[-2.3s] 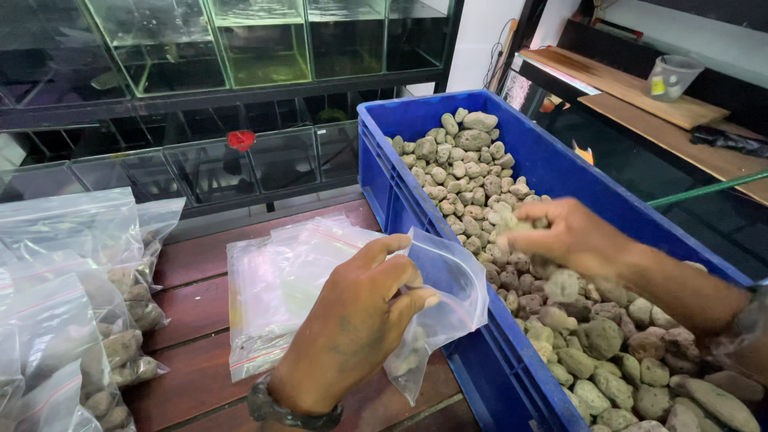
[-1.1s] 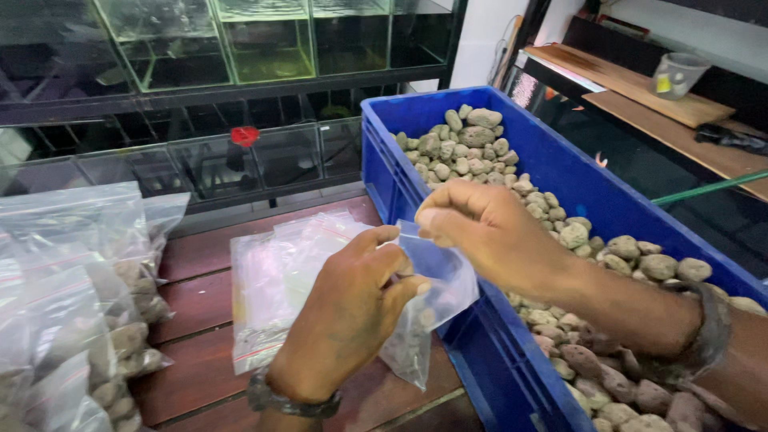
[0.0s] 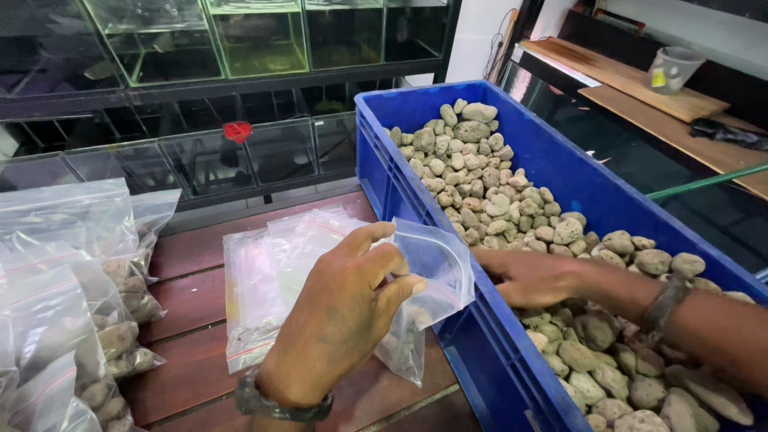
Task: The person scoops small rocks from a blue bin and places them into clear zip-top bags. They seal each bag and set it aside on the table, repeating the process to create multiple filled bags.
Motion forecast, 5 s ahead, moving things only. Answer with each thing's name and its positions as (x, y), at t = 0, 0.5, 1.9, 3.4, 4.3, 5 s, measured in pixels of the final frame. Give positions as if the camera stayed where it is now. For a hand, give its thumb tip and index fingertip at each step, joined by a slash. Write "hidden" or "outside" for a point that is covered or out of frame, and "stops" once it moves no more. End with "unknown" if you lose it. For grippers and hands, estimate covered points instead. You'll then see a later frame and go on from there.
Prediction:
clear zip-top bag with rocks: (420, 294) (420, 295) (420, 292) (359, 318) (308, 312) (326, 329)
left hand: (420, 283)/(394, 286) (420, 286)/(394, 288) (418, 284)/(391, 285) (301, 285)/(301, 285) (316, 369)/(298, 316) (329, 395)/(318, 333)
right hand: (463, 295)/(445, 256) (465, 299)/(469, 295) (460, 137)/(448, 178) (410, 283)/(406, 281) (360, 257)/(376, 275) (532, 322)/(517, 331)

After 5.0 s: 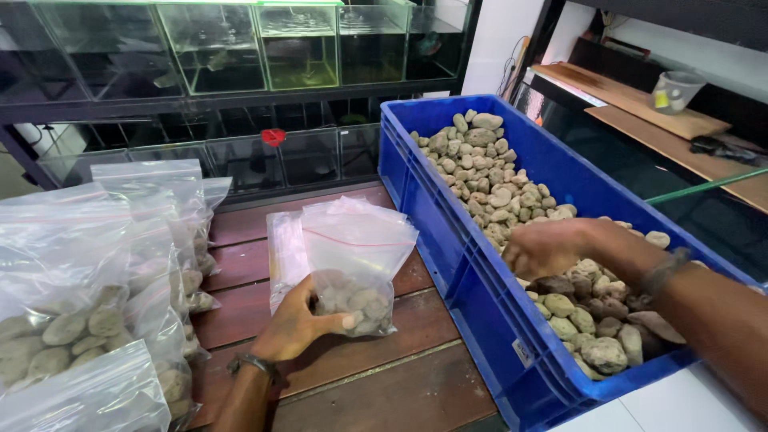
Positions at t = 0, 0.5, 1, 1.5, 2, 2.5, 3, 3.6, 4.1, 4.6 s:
clear zip-top bag with rocks: (354, 274) (356, 271) (352, 275) (306, 275) (296, 289) (290, 288) (296, 294) (304, 299) (300, 284) (297, 282)
left hand: (355, 319)/(346, 280) (342, 303)/(329, 265) (337, 307)/(323, 264) (283, 265)/(281, 260) (257, 256)/(259, 253) (268, 251)/(268, 248) (281, 264)/(287, 262) (285, 265)/(295, 263) (243, 252)/(265, 250) (256, 258)/(267, 259)
right hand: (519, 276)/(508, 286) (442, 183)/(449, 196) (355, 235)/(359, 224) (324, 240)/(328, 233) (318, 265)/(315, 250) (301, 253)/(297, 242) (293, 262)/(299, 271) (292, 267)/(303, 273) (339, 251)/(344, 259) (339, 244)/(349, 250)

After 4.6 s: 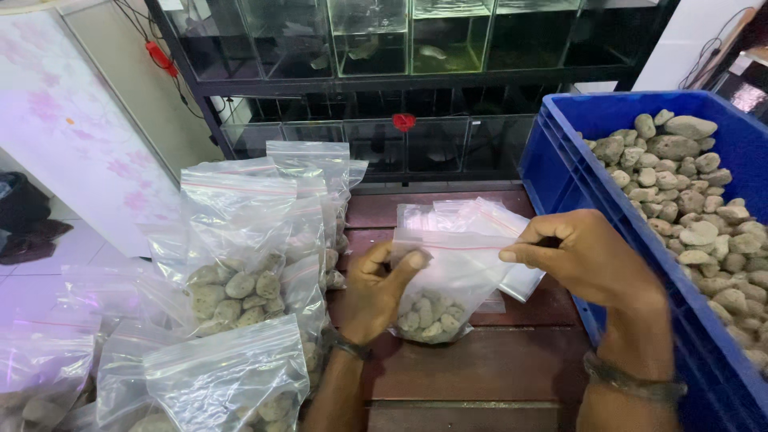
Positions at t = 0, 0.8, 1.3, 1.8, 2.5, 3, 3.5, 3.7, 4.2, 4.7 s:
clear zip-top bag with rocks: (444, 283) (445, 205) (415, 166) (367, 184) (371, 176) (377, 183) stops
left hand: (419, 256)/(425, 256) (428, 258)/(397, 230) (414, 251)/(371, 225) (407, 253)/(377, 221) (417, 258)/(388, 226) (455, 271)/(445, 245) (493, 251)/(458, 217) (477, 252)/(459, 235) (466, 241)/(464, 238) (473, 234)/(468, 228)
right hand: (503, 255)/(513, 264) (452, 212)/(448, 218) (412, 175)/(410, 180) (369, 170)/(383, 180) (356, 213)/(361, 176) (615, 97)/(625, 70) (712, 242)/(700, 233) (667, 197)/(671, 199) (521, 231)/(512, 216) (508, 232)/(518, 235)

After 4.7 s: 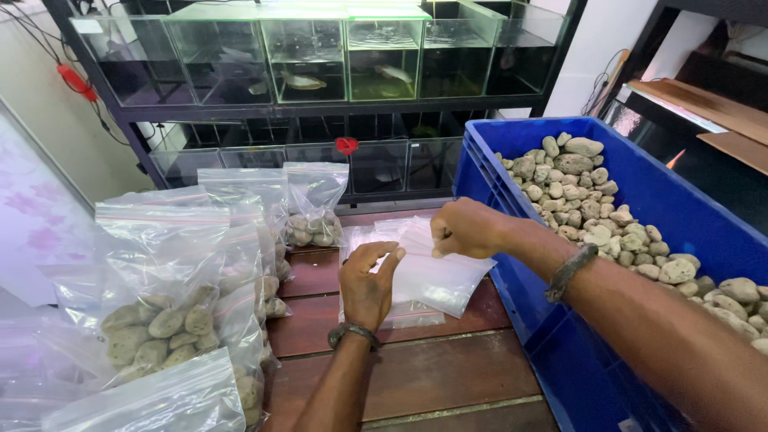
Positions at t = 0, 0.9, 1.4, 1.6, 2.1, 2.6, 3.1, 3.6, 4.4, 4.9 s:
clear zip-top bag: (438, 270) (433, 305) (445, 300) (432, 312) (430, 318) (411, 313) (410, 286) (442, 284) (454, 290) (476, 301)
left hand: (403, 251)/(398, 246) (403, 238)/(405, 234) (454, 301)/(450, 295) (444, 308)/(437, 328) (431, 309)/(447, 325) (435, 311)/(438, 328) (467, 303)/(451, 309) (451, 291)/(437, 308) (433, 287)/(417, 311) (461, 315)/(452, 306)
right hand: (435, 247)/(444, 249) (454, 268)/(441, 286) (450, 292)/(467, 304) (451, 324)/(465, 327) (450, 318)/(462, 336) (460, 301)/(475, 311) (454, 287)/(457, 299) (459, 292)/(475, 309) (492, 284)/(490, 249) (477, 342)/(490, 301)

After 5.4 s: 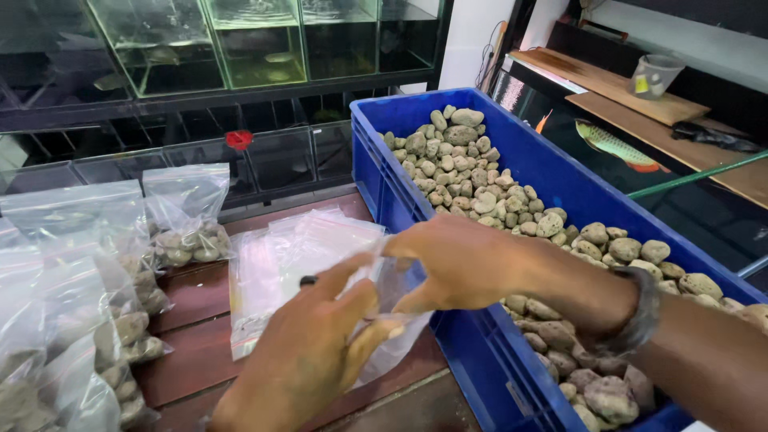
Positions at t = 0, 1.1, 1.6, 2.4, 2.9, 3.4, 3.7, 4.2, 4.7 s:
clear zip-top bag: (386, 314) (428, 287) (436, 292) (430, 295) (422, 325) (418, 309) (419, 296) (425, 282) (421, 274)
handful of small rocks: hidden (484, 201) (486, 216) (473, 178) (425, 224) (433, 251) hidden hidden hidden
left hand: (395, 327)/(359, 317) (427, 298)/(389, 293) (435, 304)/(405, 288) (433, 305)/(405, 287) (431, 299)/(403, 278) (424, 298)/(397, 282) (421, 303)/(396, 293) (432, 309)/(397, 298) (432, 300)/(401, 299)
right hand: (391, 320)/(388, 281) (466, 211)/(474, 196) (472, 230)/(479, 218) (455, 186)/(455, 191) (403, 233)/(398, 225) (413, 262)/(404, 270) (450, 161)/(448, 164) (401, 152)/(406, 120) (386, 158)/(392, 151)

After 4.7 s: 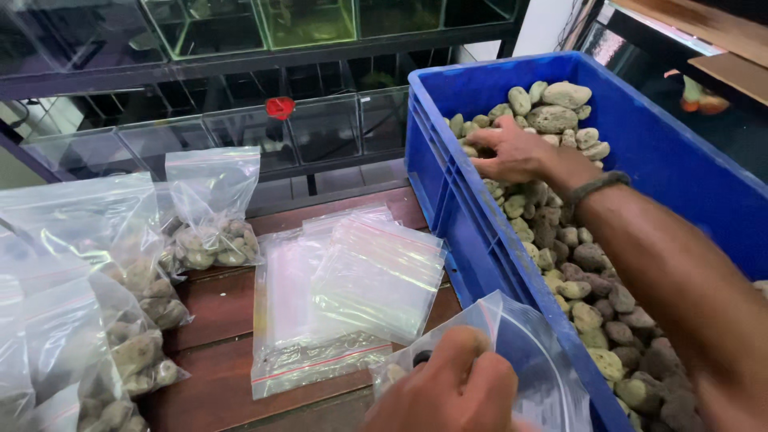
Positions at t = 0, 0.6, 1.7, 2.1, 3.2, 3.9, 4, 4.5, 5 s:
clear zip-top bag: (510, 366) (527, 383) (529, 424) (520, 429) outside (520, 412) (524, 413) (518, 406) (518, 408)
handful of small rocks: hidden (514, 190) (584, 260) (646, 271) hidden hidden hidden hidden hidden
left hand: (524, 409)/(480, 410) (525, 429)/(480, 403) outside/(487, 411) outside/(485, 404) (482, 424)/(466, 404) (490, 428)/(462, 406) outside/(457, 414) (493, 431)/(464, 402) (495, 430)/(465, 407)
right hand: (459, 160)/(465, 147) (499, 203)/(510, 191) (566, 302)/(559, 283) (605, 327)/(579, 299) (535, 382)/outside (476, 224)/(461, 214) (477, 220)/(470, 195) (471, 233)/(457, 203) (484, 241)/(488, 225)

